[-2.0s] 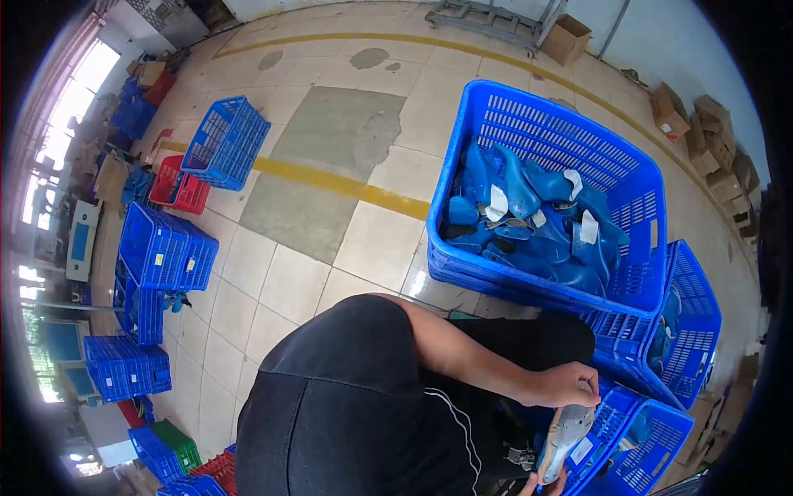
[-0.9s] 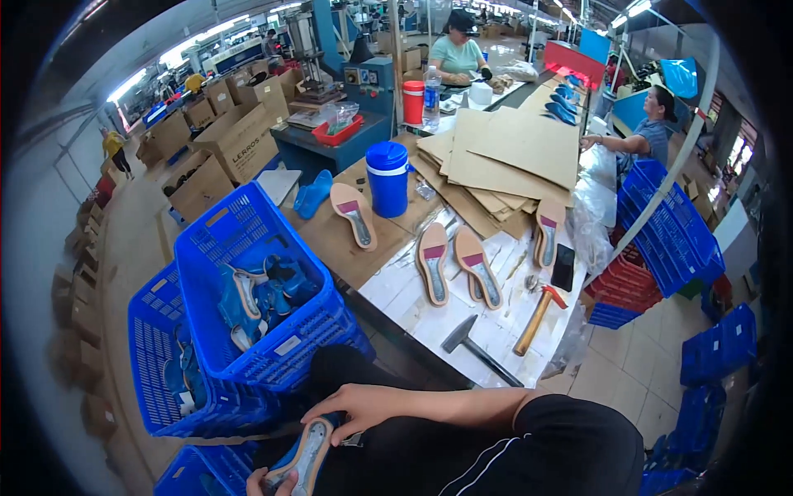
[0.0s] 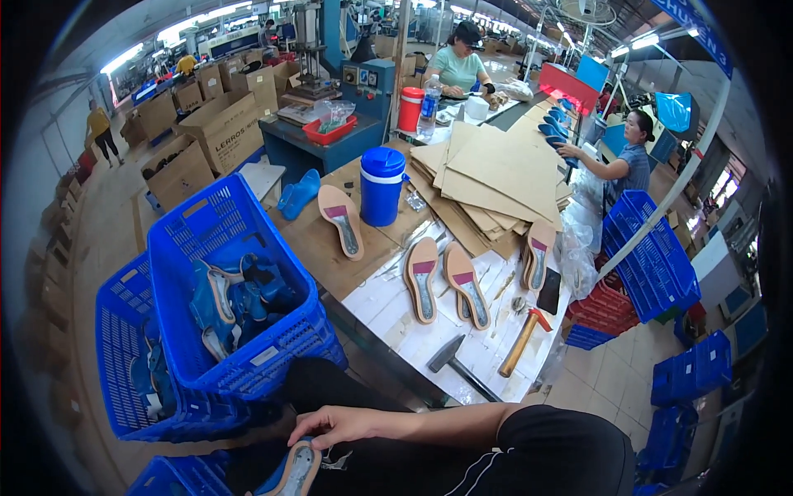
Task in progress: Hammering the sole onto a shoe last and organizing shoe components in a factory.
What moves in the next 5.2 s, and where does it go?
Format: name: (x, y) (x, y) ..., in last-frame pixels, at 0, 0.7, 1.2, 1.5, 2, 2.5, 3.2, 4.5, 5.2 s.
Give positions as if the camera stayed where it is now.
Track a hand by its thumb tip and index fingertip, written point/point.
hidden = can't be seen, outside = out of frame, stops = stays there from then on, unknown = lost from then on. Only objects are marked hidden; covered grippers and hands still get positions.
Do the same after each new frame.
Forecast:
black-handled hammer: (456, 363) (456, 363) (456, 363) (456, 363) (456, 363) (456, 363) (456, 363) (348, 437) (331, 444)
left hand: outside outside outside outside outside outside outside outside/(281, 488) outside/(287, 488)
right hand: (313, 448)/(291, 445) (318, 441)/(298, 437) (315, 440)/(296, 438) (313, 437)/(295, 432) (312, 439)/(292, 430) (325, 451)/(294, 436) (320, 446)/(291, 435) (371, 459)/(374, 441) (357, 456)/(364, 444)

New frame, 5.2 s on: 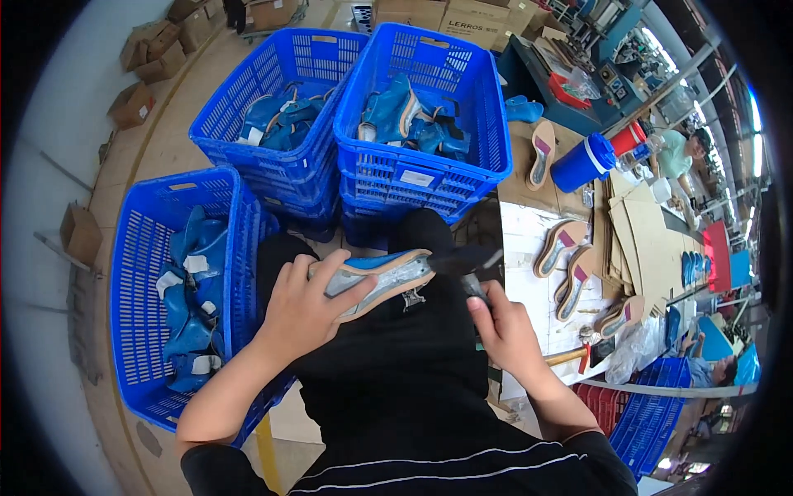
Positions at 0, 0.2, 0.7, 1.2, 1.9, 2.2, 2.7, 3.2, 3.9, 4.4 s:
blue shoe last with tan-edged insole: (375, 280) (375, 279) (374, 275) (374, 273) (378, 276) (381, 273) (379, 279) (368, 279) (354, 276) (358, 266)
black-handled hammer: (468, 273) (493, 267) (505, 287) (495, 274) (455, 266) (570, 300) (501, 302) (517, 296) (520, 308) (520, 308)
left hand: (337, 302)/(373, 280) (338, 302)/(375, 282) (340, 300)/(376, 280) (337, 303)/(375, 280) (336, 306)/(373, 281) (335, 308)/(375, 281) (334, 310)/(360, 269) (319, 299)/(322, 256) (331, 244)/(315, 209) (355, 215)/(351, 196)
right hand: (472, 302)/(479, 298) (493, 300)/(498, 292) (497, 319)/(503, 310) (496, 307)/(502, 292) (480, 309)/(490, 297) (524, 318)/(513, 308) (494, 321)/(495, 333) (504, 300)/(514, 285) (444, 268)/(409, 275) (399, 351)/(408, 251)

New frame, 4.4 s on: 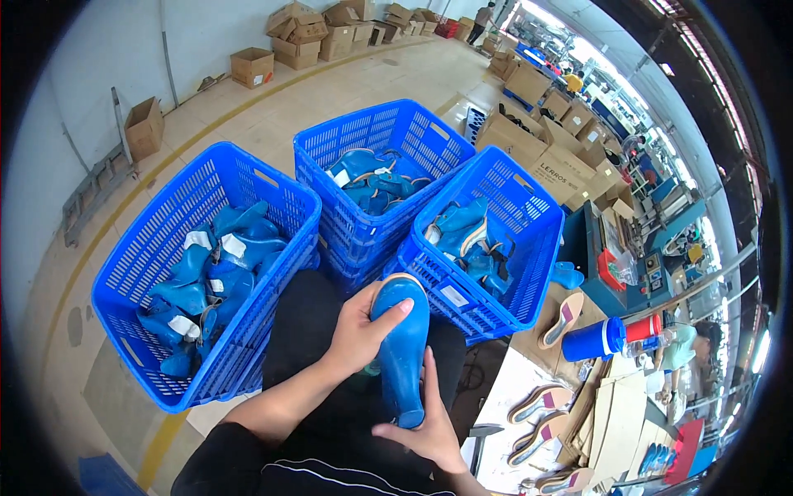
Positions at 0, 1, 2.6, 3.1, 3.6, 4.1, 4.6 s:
blue shoe last with tan-edged insole: (401, 347) (455, 229) (448, 231) stops
blue shoe last with white strap: hidden hidden (201, 257) (377, 303) (385, 383) (372, 369) (374, 346)
right hand: (379, 424)/(427, 352) (459, 251)/(463, 255) (463, 248)/(467, 244) (373, 355)/(387, 284) (405, 409)/(402, 377) (401, 401)/(398, 380) (398, 385)/(411, 356)

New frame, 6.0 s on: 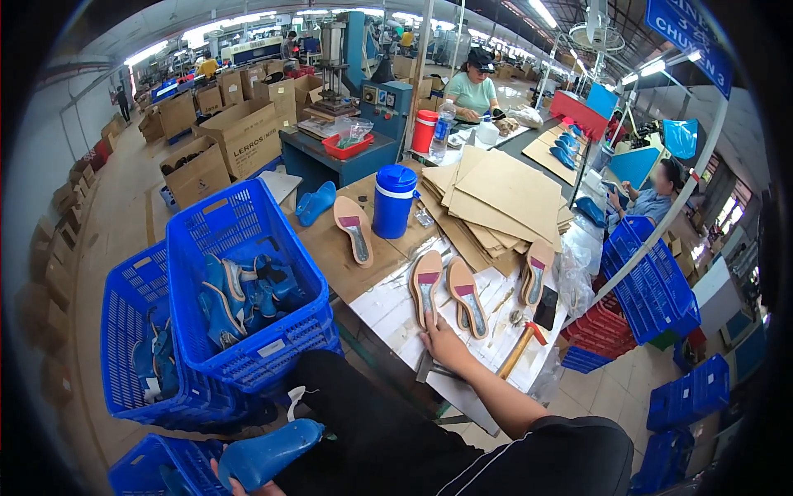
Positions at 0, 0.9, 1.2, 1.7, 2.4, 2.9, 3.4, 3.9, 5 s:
blue shoe last with white strap: (269, 453) (272, 460) (273, 459) (272, 473) (295, 469) (291, 471) (295, 475) stops
tan insole with metal shank: (426, 288) (434, 292) (332, 362) (278, 457) (275, 466) stops
left hand: (248, 470)/(220, 460) (247, 481)/(222, 470) (234, 489)/(225, 466) outside/(241, 475) outside/(245, 478) outside/(268, 474) outside/(280, 481) outside/(280, 480) outside/(290, 484)
right hand: (419, 336)/(428, 308) (444, 310)/(443, 302) (392, 332)/(373, 345) (320, 438)/(300, 410) (320, 449)/(290, 422) (318, 454)/(284, 426) (311, 422)/(298, 420) (312, 420)/(301, 424) (317, 433)/(295, 427)

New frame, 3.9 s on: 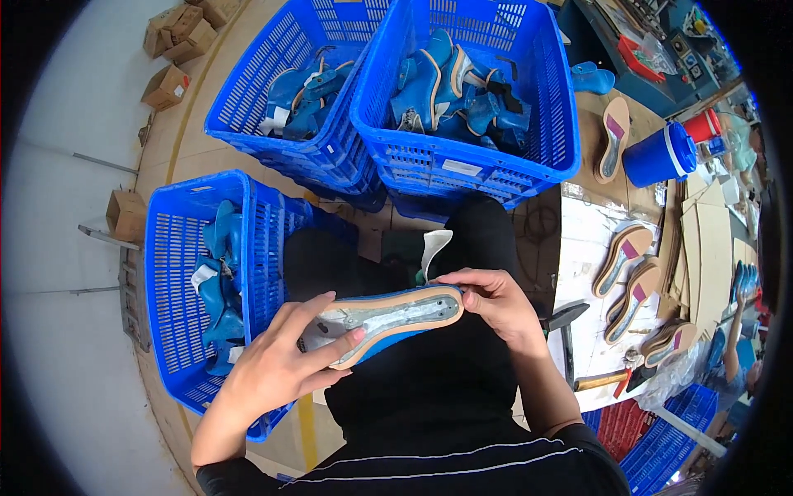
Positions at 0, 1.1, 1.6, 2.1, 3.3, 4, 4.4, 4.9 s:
black-handled hammer: (566, 329) (566, 329) (566, 329) (567, 326) (586, 389) (476, 322) (578, 366) (612, 412)
blue shoe last with white strap: (387, 339) (394, 340) (401, 347) (400, 349) (430, 314) stops
tan insole with metal shank: (384, 319) (387, 323) (397, 327) (398, 327) (412, 301) stops
left hand: (341, 374)/(368, 338) (349, 381)/(373, 348) (385, 382)/(379, 347) (361, 356)/(387, 336) (356, 340)/(389, 327) (353, 338)/(390, 325) stops
right hand: (463, 295)/(440, 281) (460, 320)/(437, 285) (474, 289)/(447, 263) (557, 339)/(578, 332) (571, 405)/(565, 356) (501, 348)/(514, 334) (525, 363)/(533, 338) (546, 404)/(555, 371)

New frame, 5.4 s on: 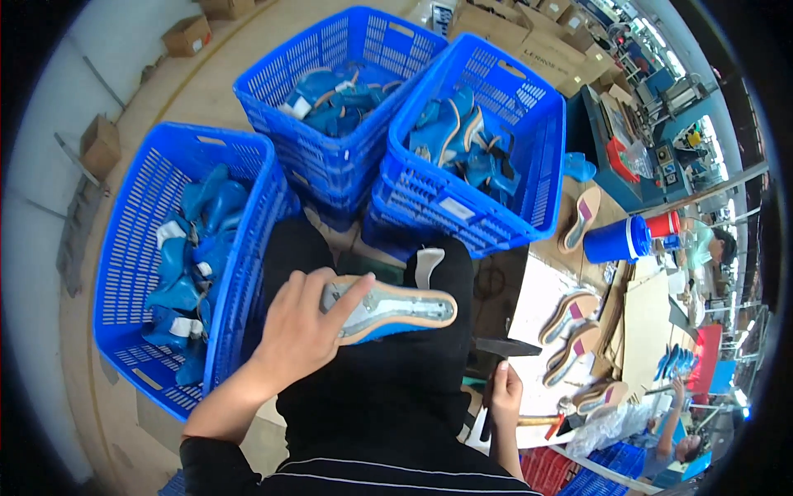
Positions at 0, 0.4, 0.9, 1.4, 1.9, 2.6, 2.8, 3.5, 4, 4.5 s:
black-handled hammer: (504, 358) (517, 363) (515, 364) (516, 359) (515, 360) (514, 361) (518, 363) stops
blue shoe last with white strap: (388, 326) (375, 224) (322, 96) (309, 99) stops
tan insole with metal shank: (387, 308) (350, 196) (323, 82) (298, 77) hidden hidden hidden hidden hidden hidden
blue shoe last with dark strap: hidden hidden hidden hidden (226, 193) (170, 265) (154, 281) (367, 329) (370, 314) (374, 297)
left hand: (333, 322)/(373, 281) (313, 275)/(304, 205) (316, 150)/(299, 125) (185, 209)/(170, 198) (220, 190)/(211, 172) (137, 243)/(139, 244) (105, 260)/(114, 262) (290, 288)/(308, 281) (289, 292)/(306, 275) (328, 278)/(339, 250)
right hand: (503, 363)/(492, 381) (509, 360)/(504, 375) (507, 359)/(502, 376) (509, 355)/(502, 372) (512, 356)/(506, 375) (505, 364)/(515, 370) (514, 370)/(526, 373) (406, 396)/(421, 345) (423, 360)/(432, 318) (527, 314)/(532, 307)

